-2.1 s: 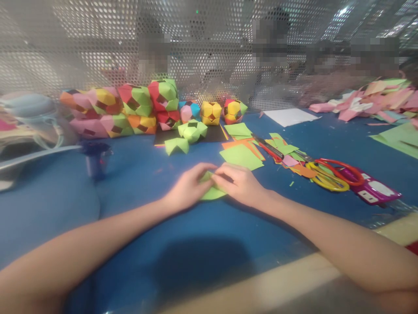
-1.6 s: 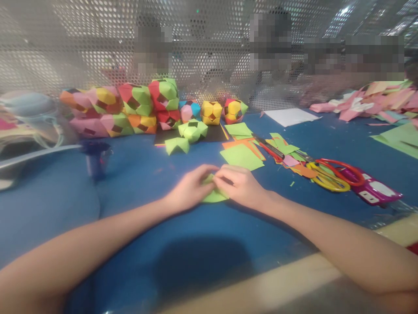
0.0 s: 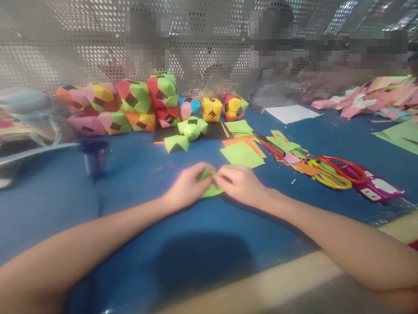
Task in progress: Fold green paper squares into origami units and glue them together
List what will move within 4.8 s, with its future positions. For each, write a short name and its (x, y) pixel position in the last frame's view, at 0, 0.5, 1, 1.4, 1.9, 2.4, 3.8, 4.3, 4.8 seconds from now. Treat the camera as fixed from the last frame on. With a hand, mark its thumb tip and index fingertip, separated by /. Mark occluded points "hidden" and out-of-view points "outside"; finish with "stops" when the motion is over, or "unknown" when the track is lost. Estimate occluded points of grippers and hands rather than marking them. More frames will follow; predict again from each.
folded green origami unit: (210, 184) (210, 185) (210, 185) (208, 180) (221, 202) (209, 179) (186, 164) stops
green paper square: (242, 155) (242, 155) (242, 155) (242, 155) (242, 155) (242, 155) (248, 139) (234, 167) (223, 172)
left hand: (211, 179)/(215, 175) (211, 180)/(215, 178) (211, 179)/(215, 177) (208, 174)/(209, 170) (217, 195)/(224, 197) (205, 174)/(208, 172) (212, 183)/(216, 181) (211, 180)/(211, 176) (204, 179)/(201, 177)
right hand: (216, 176)/(221, 185) (216, 177)/(223, 186) (215, 177)/(221, 185) (218, 173)/(222, 185) (229, 157)/(234, 170) (224, 162)/(227, 168) (242, 131)/(246, 141) (253, 114)/(248, 127) (228, 160)/(224, 154)

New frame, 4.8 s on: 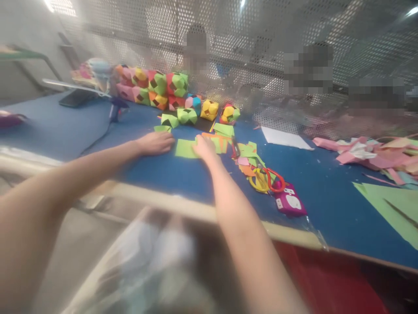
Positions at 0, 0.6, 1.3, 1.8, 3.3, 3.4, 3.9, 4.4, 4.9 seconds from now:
green paper square: (187, 149) (190, 148) (178, 154) (185, 162) (189, 150) (184, 146) (185, 142) stops
left hand: (170, 147)/(172, 147) (171, 144)/(170, 143) (170, 147)/(174, 145) (171, 144)/(177, 144) (176, 143)/(172, 148) (178, 146)/(171, 154) (174, 170)/(176, 181) (176, 154)/(160, 184) (179, 154)/(153, 179)
right hand: (195, 144)/(195, 139) (204, 144)/(200, 142) (190, 140)/(181, 138) (201, 149)/(195, 148) (201, 145)/(200, 144) (193, 146)/(191, 144) (170, 164)/(171, 166) (173, 157)/(173, 157) (182, 155)/(176, 157)

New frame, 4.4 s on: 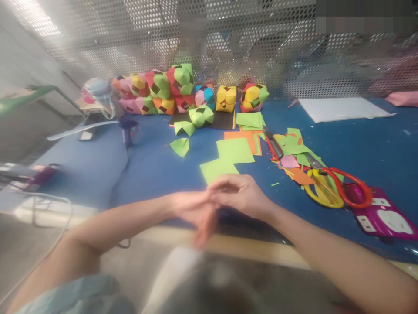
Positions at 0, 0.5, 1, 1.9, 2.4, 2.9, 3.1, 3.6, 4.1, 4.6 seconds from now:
left hand: (212, 189)/(202, 232) (213, 184)/(194, 230) (212, 185)/(193, 230) (210, 184)/(194, 234) (215, 185)/(196, 232) (223, 193)/(211, 249) (218, 189)/(206, 243) (217, 185)/(211, 235) (217, 191)/(209, 237) (216, 185)/(213, 189)
right hand: (210, 198)/(209, 193) (219, 190)/(212, 192) (222, 184)/(219, 186) (220, 179)/(220, 183) (217, 189)/(212, 191) (228, 189)/(232, 198) (230, 178)/(231, 187) (220, 188)/(219, 192) (220, 194)/(220, 199) (274, 127)/(283, 144)

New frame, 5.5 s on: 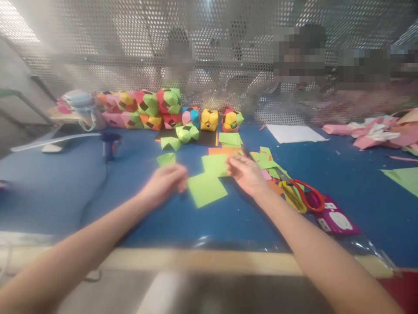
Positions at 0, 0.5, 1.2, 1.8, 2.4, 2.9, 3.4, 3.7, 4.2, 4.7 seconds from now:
left hand: (187, 171)/(184, 176) (183, 172)/(179, 184) (189, 182)/(192, 183) (200, 194)/(207, 195) (203, 207)/(201, 211) (203, 209)/(203, 216) (206, 208)/(206, 215) (204, 212)/(206, 216) (198, 212)/(202, 211) (194, 196)/(191, 208)
right hand: (230, 159)/(231, 159) (221, 169)/(220, 168) (232, 169)/(241, 178) (201, 194)/(204, 195) (196, 212)/(203, 210) (197, 215)/(201, 214) (198, 220)/(203, 219) (200, 221)/(205, 220) (200, 214)/(198, 213) (209, 185)/(213, 189)

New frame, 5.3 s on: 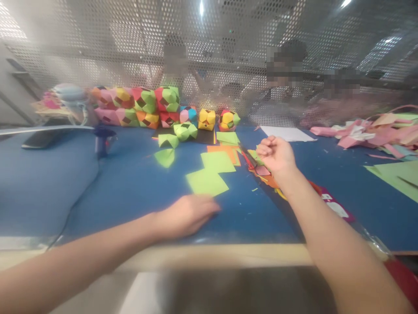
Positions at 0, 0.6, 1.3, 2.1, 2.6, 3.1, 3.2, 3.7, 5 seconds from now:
green paper square: (207, 183) (206, 180) (205, 191) (202, 196) (202, 196) (202, 196) (202, 196) (202, 196) (208, 195)
left hand: (212, 214)/(221, 215) (196, 184)/(194, 171) (188, 181)/(197, 174) (189, 186)/(190, 188) (186, 185)/(190, 188) (193, 186)/(189, 188) (193, 186)/(189, 188) (194, 185)/(195, 189) (208, 207)/(197, 191)
right hand: (262, 139)/(272, 140) (210, 180)/(213, 169) (211, 182)/(206, 183) (215, 199)/(218, 204) (216, 201)/(218, 206) (216, 202)/(219, 207) (216, 203)/(219, 207) (215, 202)/(216, 207) (236, 184)/(236, 191)

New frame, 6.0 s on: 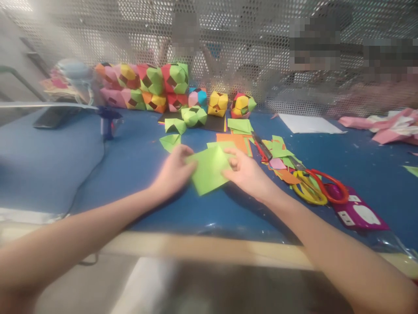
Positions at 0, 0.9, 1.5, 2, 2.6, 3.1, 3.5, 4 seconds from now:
green paper square: (209, 169) (206, 183) (201, 186) (200, 186) (204, 186) stops
left hand: (194, 163)/(192, 157) (188, 170)/(192, 170) (186, 173)/(189, 174) stops
right hand: (222, 173)/(219, 152) (223, 177)/(211, 180) (217, 183)/(204, 188) (215, 187)/(205, 191) (221, 179)/(206, 185) (217, 185)/(208, 189) (216, 189)/(212, 194) (216, 191)/(213, 197)

